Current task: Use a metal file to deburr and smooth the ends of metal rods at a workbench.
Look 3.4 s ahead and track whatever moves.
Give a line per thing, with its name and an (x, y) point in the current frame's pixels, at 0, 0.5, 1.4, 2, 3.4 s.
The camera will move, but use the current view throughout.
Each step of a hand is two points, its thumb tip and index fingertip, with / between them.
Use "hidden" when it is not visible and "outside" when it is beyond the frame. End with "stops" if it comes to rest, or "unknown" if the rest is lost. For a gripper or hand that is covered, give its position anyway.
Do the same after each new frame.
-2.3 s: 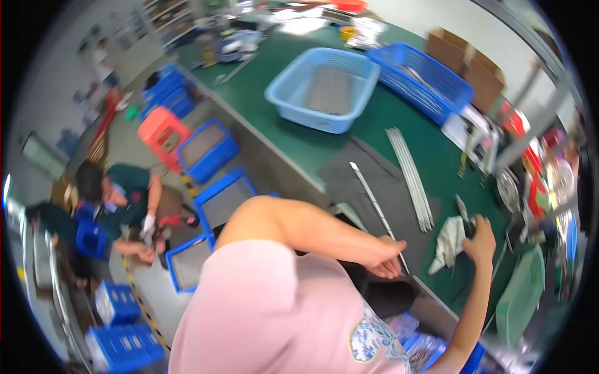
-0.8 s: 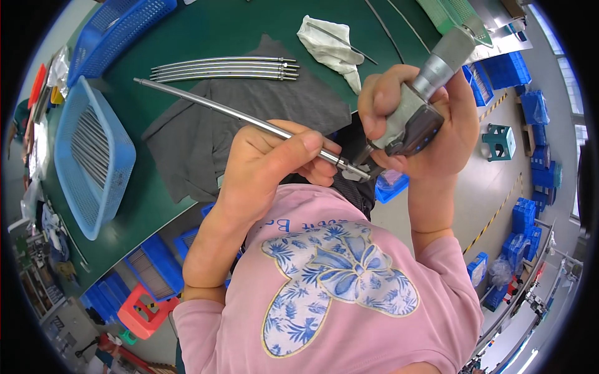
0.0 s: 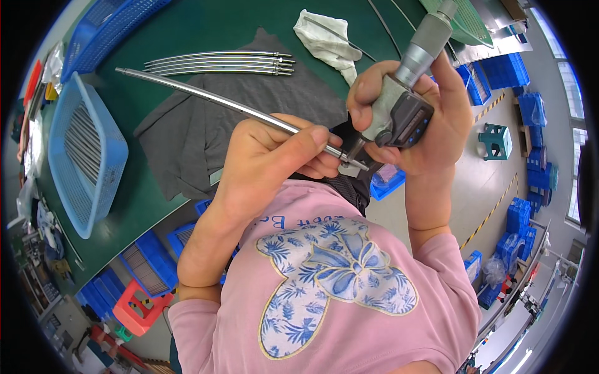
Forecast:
steel rod with collar: (245, 110) (249, 111) (252, 112) (250, 114) (219, 121)
digital micrometer: (400, 105) (397, 106) (394, 102) (399, 103) (348, 26)
left hand: (321, 129)/(332, 143) (317, 130)/(328, 141) (298, 125)/(313, 142) (296, 128)/(313, 142) (265, 129)/(283, 136)
right hand: (437, 42)/(358, 89) (455, 52)/(368, 93) (422, 47)/(345, 74) (417, 43)/(354, 69) outside/(319, 15)

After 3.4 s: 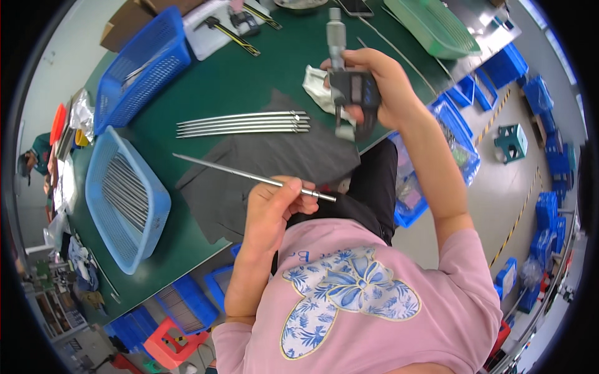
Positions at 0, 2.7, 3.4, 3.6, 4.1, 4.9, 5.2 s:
steel rod with collar: (255, 177) (261, 180) (253, 162) (253, 162) (255, 162) (282, 179) (284, 181)
digital micrometer: (348, 86) (321, 38) (321, 38) (321, 38) (321, 38) hidden hidden
flat metal file: (343, 86) (343, 86) (343, 86) (343, 86) (345, 80) (355, 169) (350, 168)
left hand: (294, 180)/(309, 185) (293, 164)/(309, 159) (237, 216)/(220, 192) (227, 227)/(215, 198) (286, 152)/(286, 148) (320, 175)/(320, 167) (324, 174)/(327, 167)

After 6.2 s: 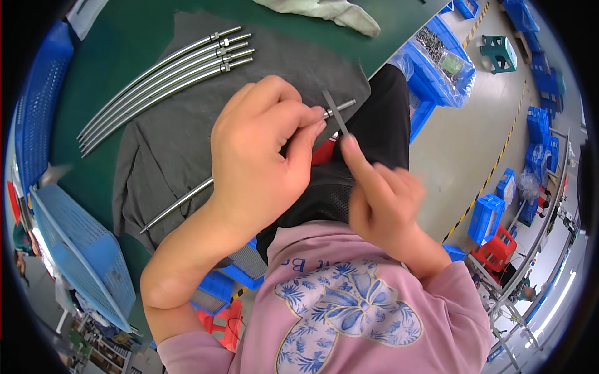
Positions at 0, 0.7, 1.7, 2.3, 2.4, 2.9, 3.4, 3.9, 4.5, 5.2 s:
flat metal file: (340, 120) (330, 103) (330, 105) (343, 146) (376, 149) (345, 134) (335, 113) (339, 122) (326, 102) (323, 99)
left hand: (306, 119)/(310, 112) (309, 118)/(308, 115) (306, 119)/(300, 119) (303, 116)/(301, 116) (302, 117)/(300, 117) (307, 124)/(303, 122) (311, 121)/(305, 124) (309, 121)/(301, 124) stops
right hand: (360, 175)/(342, 130) (368, 174)/(341, 127) (360, 176)/(338, 129) (374, 200)/(354, 157) (384, 207)/(372, 165) (377, 196)/(358, 153) (364, 180)/(344, 135) (368, 187)/(347, 144) (353, 185)/(336, 132) (354, 182)/(335, 130)

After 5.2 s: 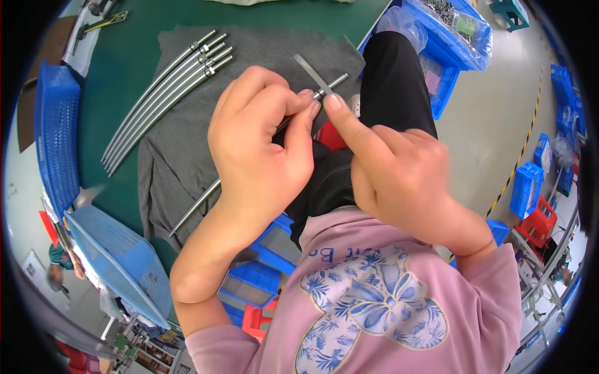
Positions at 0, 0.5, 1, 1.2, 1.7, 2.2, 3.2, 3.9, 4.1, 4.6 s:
flat metal file: (319, 81) (366, 144) (349, 102) (359, 103) (391, 32) (358, 43) (323, 85) (346, 43) (347, 83) (334, 99)
left hand: (307, 109)/(299, 112) (305, 110)/(296, 114) (304, 112)/(297, 113) (305, 112)/(297, 114) (307, 114)/(299, 116) (309, 113)/(301, 110) (307, 110)/(300, 109) (308, 120)/(309, 112) (307, 121)/(306, 114) (308, 116)/(305, 115)
right hand: (374, 162)/(340, 111) (392, 183)/(375, 151) (380, 159)/(364, 118) (375, 143)/(371, 98) (372, 67)/(383, 29) (346, 83)/(352, 72) (348, 122)/(345, 121) (347, 80)/(352, 94) (369, 125)/(358, 128) (359, 146)/(348, 109)

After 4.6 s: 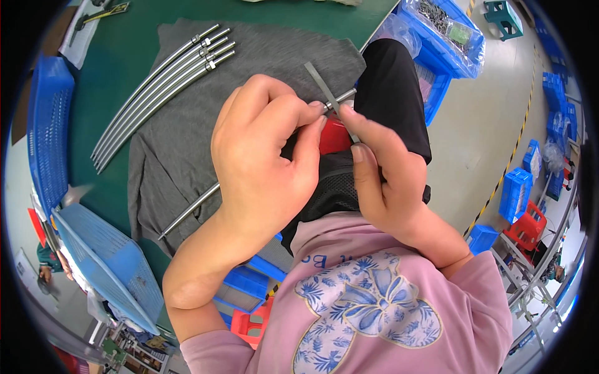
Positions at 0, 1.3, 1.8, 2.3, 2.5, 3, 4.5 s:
flat metal file: (332, 101) (350, 120) (347, 115) (329, 96) (318, 84) (333, 104) (369, 125)
right hand: (355, 149)/(347, 111) (381, 187)/(358, 133) (388, 175)/(358, 131) (382, 174)/(350, 124) (376, 168)/(344, 117) (380, 175)/(351, 126) (396, 188)/(378, 146)

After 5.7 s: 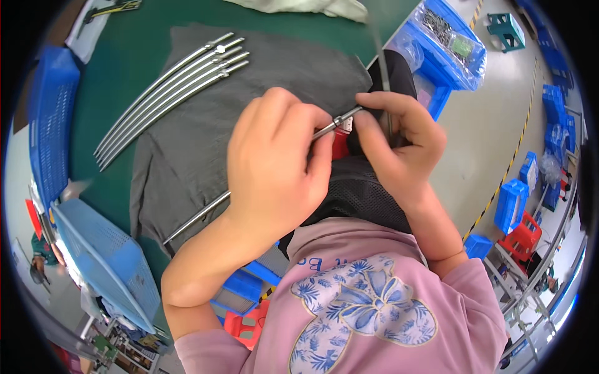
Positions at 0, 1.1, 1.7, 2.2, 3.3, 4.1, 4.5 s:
steel rod with collar: (261, 171) (234, 146) (253, 150) (252, 150) (254, 147) stops
flat metal file: (384, 70) (355, 60) (384, 82) (353, 113) (343, 95) (352, 125) (341, 98)
left hand: (321, 135)/(318, 131) (140, 201)/(136, 184) (317, 125)/(327, 110) (317, 122)/(319, 116) (319, 119)/(317, 115) (318, 111)/(312, 110) (315, 116)/(311, 117)
right hand: (358, 113)/(361, 98) (332, 104)/(332, 93) (386, 141)/(393, 98) (378, 179)/(364, 132) (359, 170)/(343, 125) (363, 180)/(348, 145) (361, 170)/(344, 130)

